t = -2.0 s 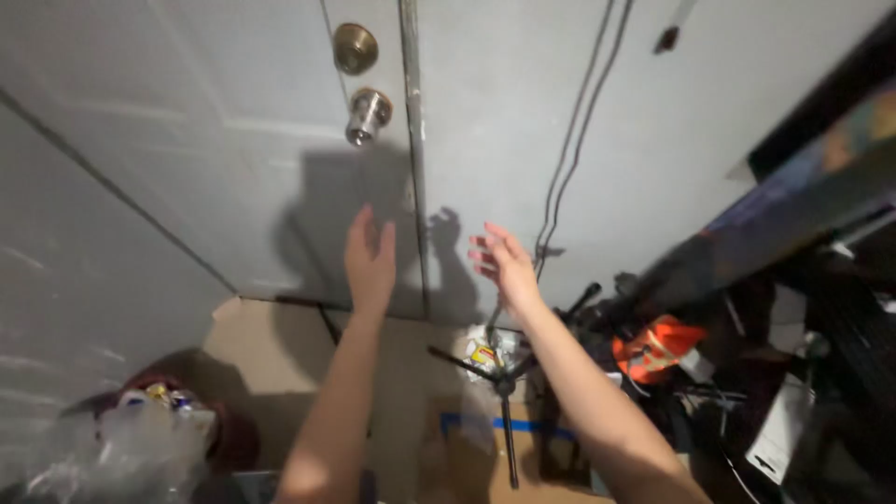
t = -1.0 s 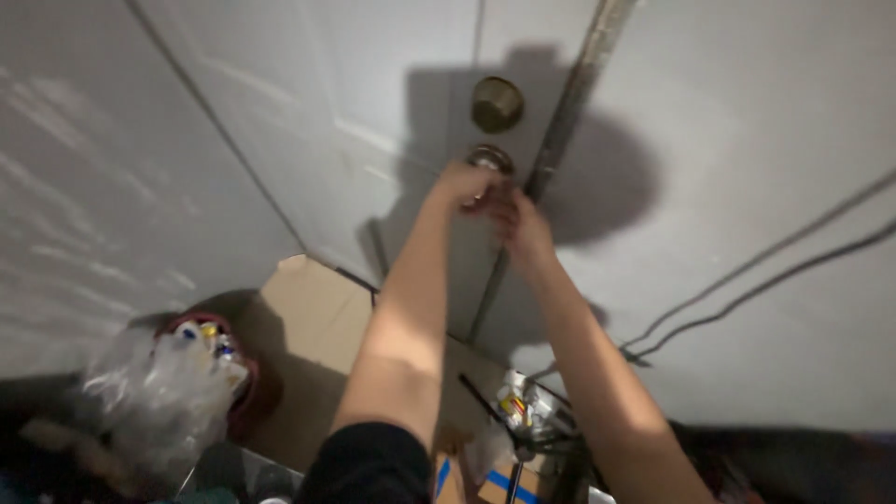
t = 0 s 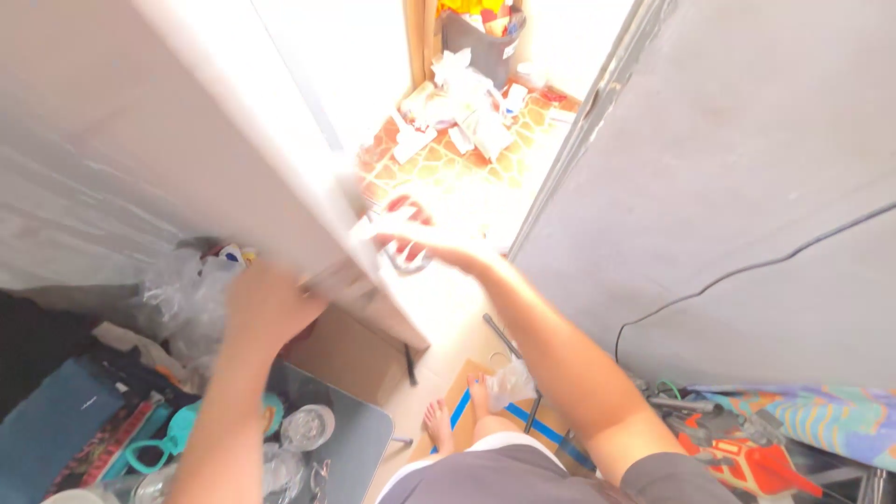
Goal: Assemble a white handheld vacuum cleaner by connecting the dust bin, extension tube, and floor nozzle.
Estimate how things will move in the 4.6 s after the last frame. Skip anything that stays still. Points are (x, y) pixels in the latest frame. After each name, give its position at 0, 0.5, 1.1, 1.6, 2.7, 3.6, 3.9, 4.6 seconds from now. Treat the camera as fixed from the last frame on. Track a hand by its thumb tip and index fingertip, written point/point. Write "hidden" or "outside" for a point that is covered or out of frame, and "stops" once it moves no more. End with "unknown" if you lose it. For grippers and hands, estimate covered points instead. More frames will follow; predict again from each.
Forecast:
grey panelled door: (238, 154) (137, 188) outside stops
white dust bin with tube and floor nozzle: hidden outside outside outside outside (341, 28) (355, 110) (377, 309)
left hand: (326, 285)/(309, 275) (311, 268)/(281, 231) (292, 57)/(247, 35) outside outside (361, 69)/(322, 16) (367, 138)/(335, 82) (135, 457)/(31, 436)
right hand: (385, 231)/(386, 211) (205, 359)/(175, 321) (321, 43)/(327, 19) outside outside (331, 52)/outside (347, 129)/(350, 48) (363, 362)/(375, 276)

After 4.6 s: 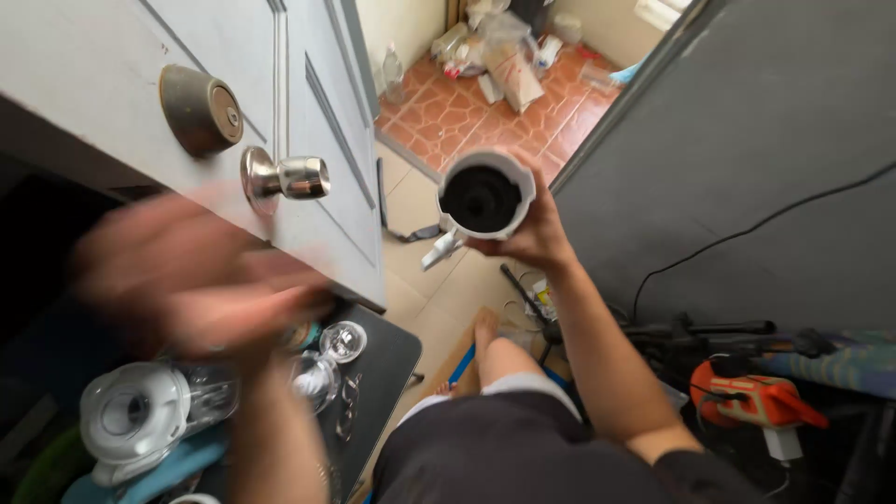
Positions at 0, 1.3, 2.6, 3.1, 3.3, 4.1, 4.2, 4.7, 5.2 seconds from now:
grey panelled door: (252, 112) (446, 5) outside (518, 97) stops
white dust bin with tube and floor nozzle: (483, 199) (600, 163) (631, 136) (591, 130) (570, 141) (569, 243) (572, 244) (558, 244) (565, 250)
left hand: (308, 277)/(228, 233) (565, 86)/(556, 37) outside (589, 182)/(568, 113) (577, 185)/(552, 126) (564, 245)/(575, 206) (558, 252)/(570, 217) (538, 253)/(554, 223) (544, 258)/(561, 230)
right hand: (464, 249)/(495, 158) (573, 195)/(634, 126) (601, 154)/(667, 121) (561, 159)/(633, 106) (542, 176)/(618, 133) (568, 256)/(596, 236) (571, 255)/(593, 245) (584, 292)/(580, 298) (588, 302)/(580, 307)

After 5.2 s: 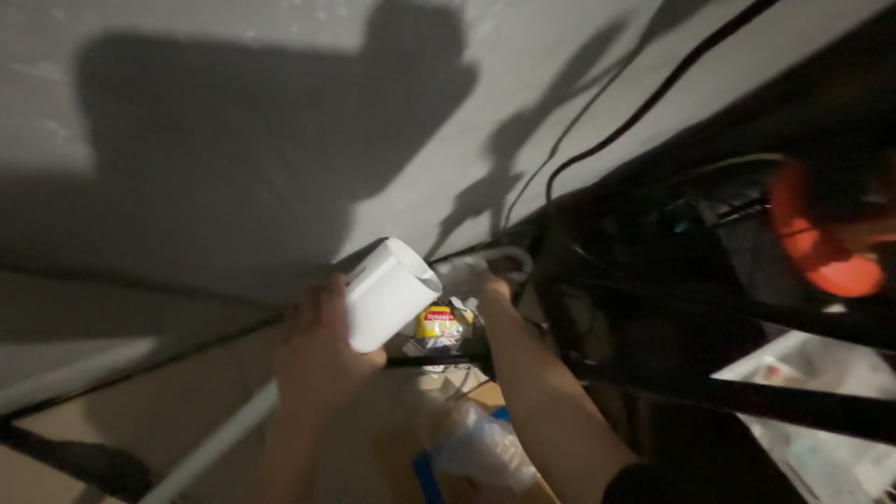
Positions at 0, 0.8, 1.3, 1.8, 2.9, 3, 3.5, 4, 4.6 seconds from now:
white dust bin with tube and floor nozzle: (388, 293) (358, 337) outside hidden hidden hidden hidden hidden hidden
white vacuum motor unit with loop handle: (483, 269) (479, 280) (520, 422) outside hidden hidden hidden hidden hidden
left hand: (374, 352)/(335, 276) (346, 403)/(289, 315) outside unknown
right hand: (483, 260)/(480, 271) (465, 294)/(468, 285) (593, 399)/(541, 372) outside unknown

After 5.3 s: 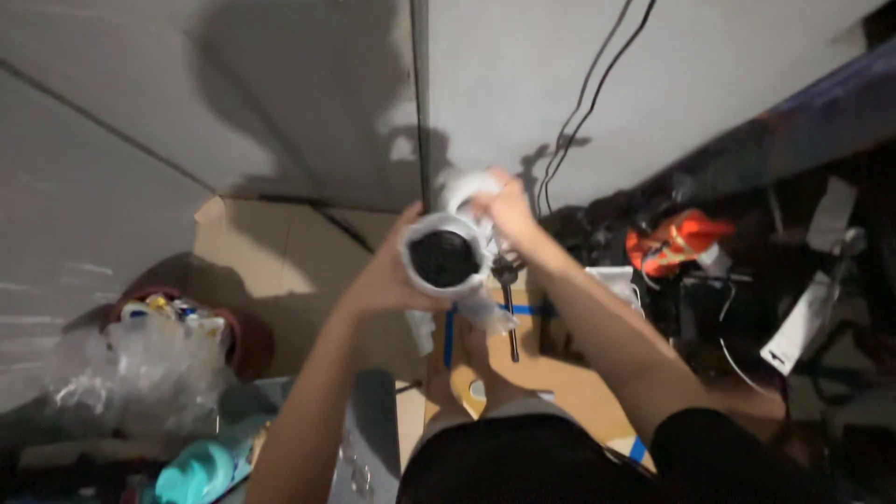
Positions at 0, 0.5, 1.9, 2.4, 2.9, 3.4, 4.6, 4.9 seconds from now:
white dust bin with tube and floor nozzle: (444, 258) (406, 279) (392, 352) (396, 370) (379, 331) (398, 314) (390, 257) (369, 254)
white vacuum motor unit with loop handle: (470, 200) (490, 147) (345, 330) (338, 377) (323, 328) (375, 301) (340, 190) (332, 115)
left hand: (445, 310)/(426, 210) (426, 327)/(407, 262) (429, 357)/(362, 332) (426, 373)/(360, 339) (414, 326)/(339, 304) (430, 318)/(371, 280) (427, 262)/(350, 229) (426, 260)/(343, 252)
right hand: (471, 194)/(471, 186) (548, 42)/(543, 50) (266, 252)/(259, 229) (272, 320)/(247, 300) (262, 268)/(288, 272) (380, 254)/(403, 240) (370, 170)/(369, 152) (366, 92)/(365, 55)

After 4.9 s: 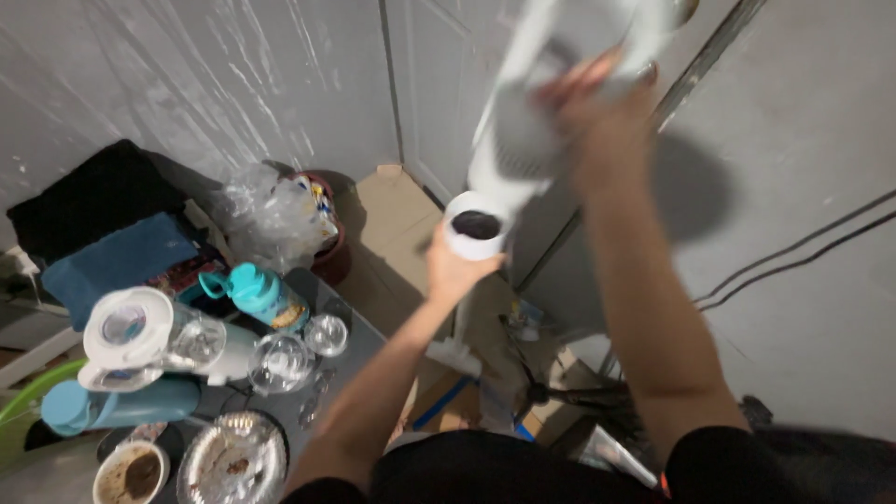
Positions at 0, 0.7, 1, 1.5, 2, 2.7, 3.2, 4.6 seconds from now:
white dust bin with tube and floor nozzle: (475, 231) (472, 217) (477, 223) (475, 228) (479, 234) (481, 241) (483, 239) (479, 265)
white vacuum motor unit with loop handle: (539, 112) (499, 135) (489, 144) (486, 145) (493, 151) (505, 156) (498, 161) (489, 223)
white power cord: hidden hidden hidden hidden hidden (596, 56) (566, 61) (521, 209)
left hand: (503, 266)/(461, 217) (496, 228)/(446, 187) (501, 237)/(454, 186) (496, 242)/(461, 192) (495, 246)/(473, 196) (486, 262)/(483, 203) (501, 255)/(482, 205) (487, 199)/(493, 184)
right hand: (564, 115)/(579, 95) (510, 89)/(508, 82) (469, 114)/(503, 101) (503, 101)/(520, 101) (520, 33)/(520, 47) (542, 58)/(552, 61) (516, 46)/(537, 50) (498, 228)/(498, 203)

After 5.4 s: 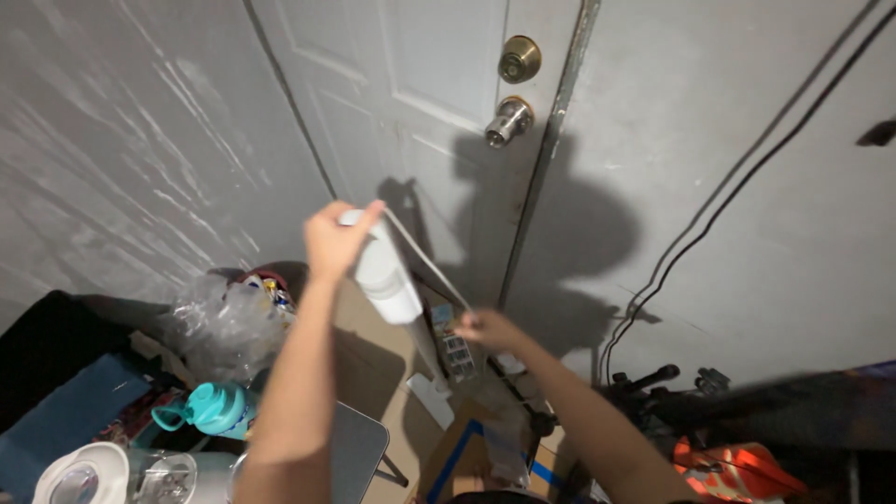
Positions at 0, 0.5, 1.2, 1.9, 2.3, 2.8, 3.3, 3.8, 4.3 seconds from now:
white dust bin with tube and floor nozzle: (398, 301) (375, 287) (426, 310) (428, 287) (405, 274) (420, 286) (416, 294) stops
white vacuum motor unit with loop handle: (375, 259) (345, 244) (417, 273) (419, 253) (383, 241) (411, 251) (405, 256) stops
white power cord: (427, 262) (399, 186) (435, 226) (422, 286) (412, 264) (433, 279) (409, 250) (403, 238) (415, 243)
left hand: (379, 206)/(363, 218) (329, 187)/(316, 200) (433, 240)/(441, 227) (428, 202)/(416, 211) (380, 189)/(371, 202) (435, 226)/(428, 212) (415, 193)/(417, 210) (407, 183)/(414, 204) (412, 182)/(420, 201)
right hand: (460, 331)/(462, 327) (505, 257)/(511, 261) (348, 108)/(355, 144) (409, 365)/(413, 358) (479, 402)/(480, 399) (466, 180)/(457, 192) (420, 163)/(419, 157) (409, 225)/(418, 212) (411, 218)/(419, 215)

